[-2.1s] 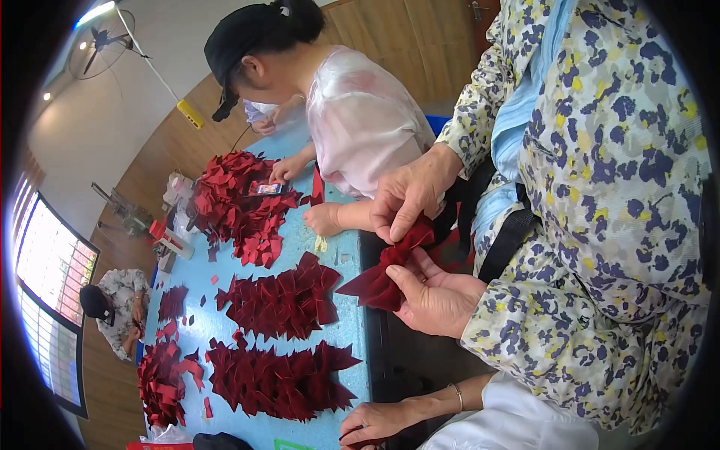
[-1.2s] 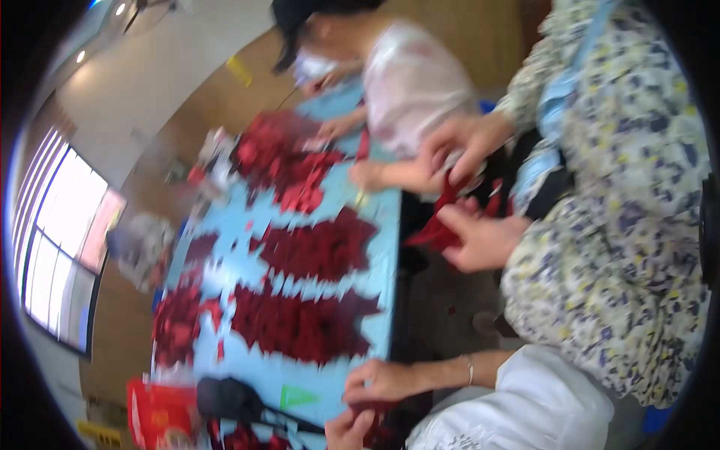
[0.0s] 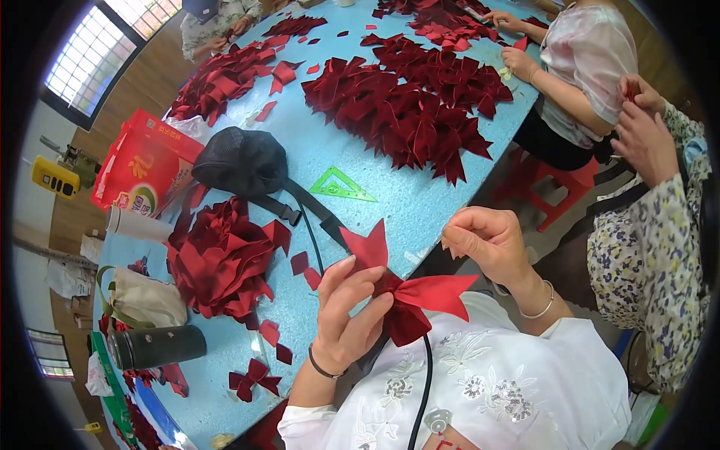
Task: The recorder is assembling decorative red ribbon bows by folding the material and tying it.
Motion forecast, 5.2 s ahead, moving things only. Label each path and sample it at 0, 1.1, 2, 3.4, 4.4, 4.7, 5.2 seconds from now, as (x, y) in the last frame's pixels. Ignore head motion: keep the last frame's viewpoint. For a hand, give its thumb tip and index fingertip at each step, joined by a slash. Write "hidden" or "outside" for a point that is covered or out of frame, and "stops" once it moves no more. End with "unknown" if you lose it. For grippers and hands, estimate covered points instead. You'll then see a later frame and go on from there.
dark red ribbon bow: (396, 292) (427, 257) (529, 264) (536, 225) (558, 145) (520, 178) (444, 238)
left hand: (375, 294)/(391, 297) (426, 267)/(427, 252) (539, 250)/(536, 239) (527, 249)/(530, 238) (547, 153)/(546, 150) (522, 149)/(525, 146) (525, 218)/(531, 208)
right hand: (451, 231)/(447, 240) (435, 240)/(427, 233) (537, 238)/(538, 223) (567, 246)/(568, 234) (564, 142)/(557, 139) (541, 136)/(536, 132) (540, 205)/(540, 191)

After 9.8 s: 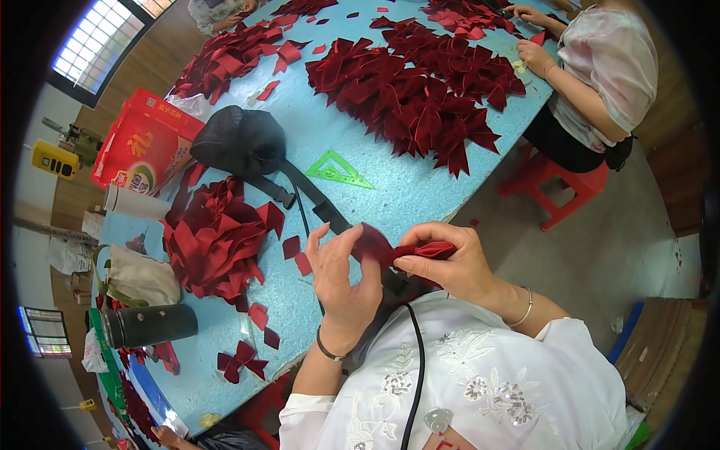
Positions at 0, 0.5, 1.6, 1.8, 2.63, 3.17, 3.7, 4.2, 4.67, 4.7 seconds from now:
dark red ribbon bow: (394, 255) (398, 253) (405, 240) (398, 246) (393, 245) (398, 248) (400, 242) (389, 260) stops
left hand: (367, 253)/(359, 227) (368, 236)/(360, 221) (387, 248)/(388, 238) (387, 256)/(387, 244) (371, 252)/(376, 238) (386, 262)/(376, 226) (320, 253)/(324, 241) (369, 246)/(369, 230) (374, 231)/(376, 226) (375, 230)/(378, 225)
right hand: (402, 263)/(405, 249) (405, 260)/(408, 248) (412, 238)/(411, 232) (408, 243)/(409, 236) (400, 243)/(399, 236) (406, 244)/(405, 236) (406, 242)/(407, 230) (401, 262)/(401, 251) stops

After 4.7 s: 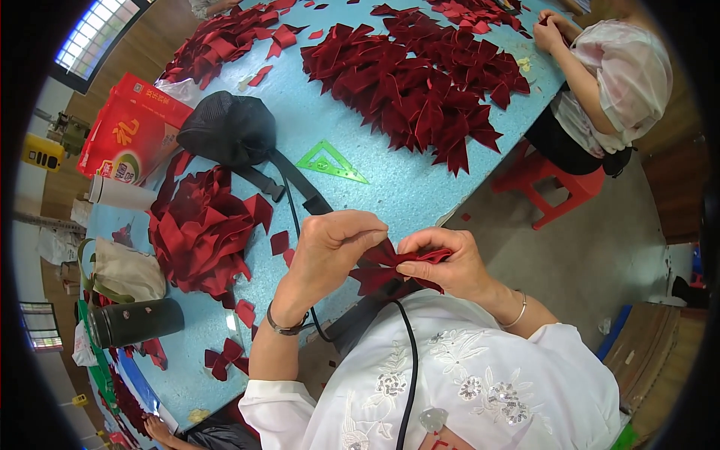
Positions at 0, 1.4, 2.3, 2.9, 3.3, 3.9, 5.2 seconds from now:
dark red ribbon bow: (394, 265) outside outside (343, 434) (283, 321) (422, 190) (567, 212)
left hand: (378, 233)/(380, 228) outside outside (316, 428)/(296, 427) (260, 307)/(252, 303) (405, 209)/(396, 183) (564, 187)/(567, 197)
right hand: (404, 266)/(404, 255) outside outside (327, 434)/(323, 425) (273, 332)/(274, 315) (432, 193)/(432, 184) (584, 193)/(578, 202)

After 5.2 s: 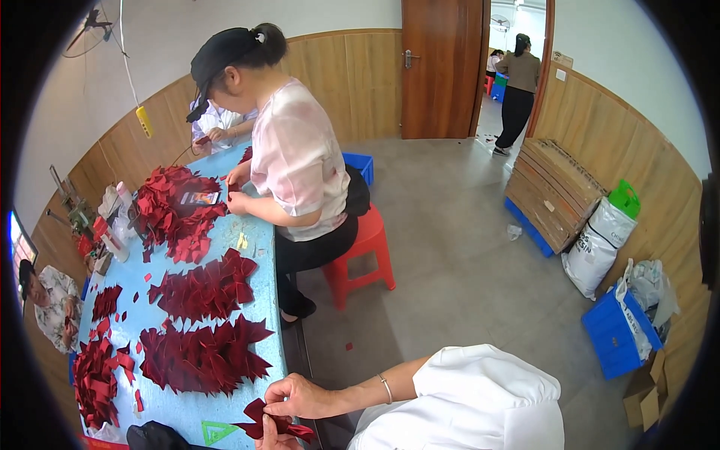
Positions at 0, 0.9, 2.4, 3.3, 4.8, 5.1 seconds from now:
dark red ribbon bow: (273, 424) (282, 409) outside outside outside outside
left hand: (259, 417)/(270, 412) (278, 399)/(278, 394) outside outside outside outside
right hand: (267, 409)/(275, 410) (270, 389)/(278, 388) outside outside outside outside

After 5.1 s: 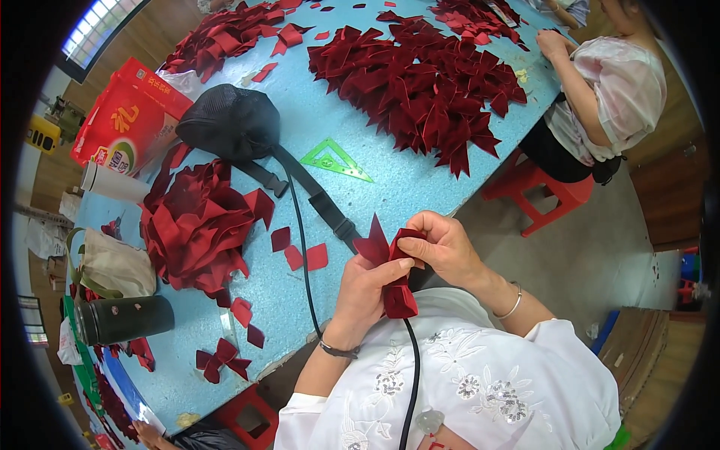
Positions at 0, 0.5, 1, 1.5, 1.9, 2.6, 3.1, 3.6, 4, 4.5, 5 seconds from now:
dark red ribbon bow: (393, 268) (391, 280) (392, 291) (410, 291) (414, 282) (411, 286) (397, 263) (383, 251) (392, 251) (388, 243) (380, 245)
left hand: (405, 262)/(406, 251) (398, 266)/(398, 260) (407, 279)/(405, 276) (420, 286)/(422, 288) (420, 275)/(425, 276) (414, 276)/(421, 281) (398, 253)/(407, 266) (386, 245)/(395, 239) (395, 243)/(402, 238) (388, 238)/(392, 236) (373, 235)/(379, 238)
right hand: (402, 241)/(405, 241) (405, 253)/(410, 253) (405, 256)/(410, 242) (402, 262)/(396, 255) (399, 243)/(392, 239) (400, 262)/(394, 254) (395, 188)/(390, 184) (402, 221)/(395, 213) (401, 205)/(395, 202) (407, 231)/(407, 234) (406, 234)/(407, 235)

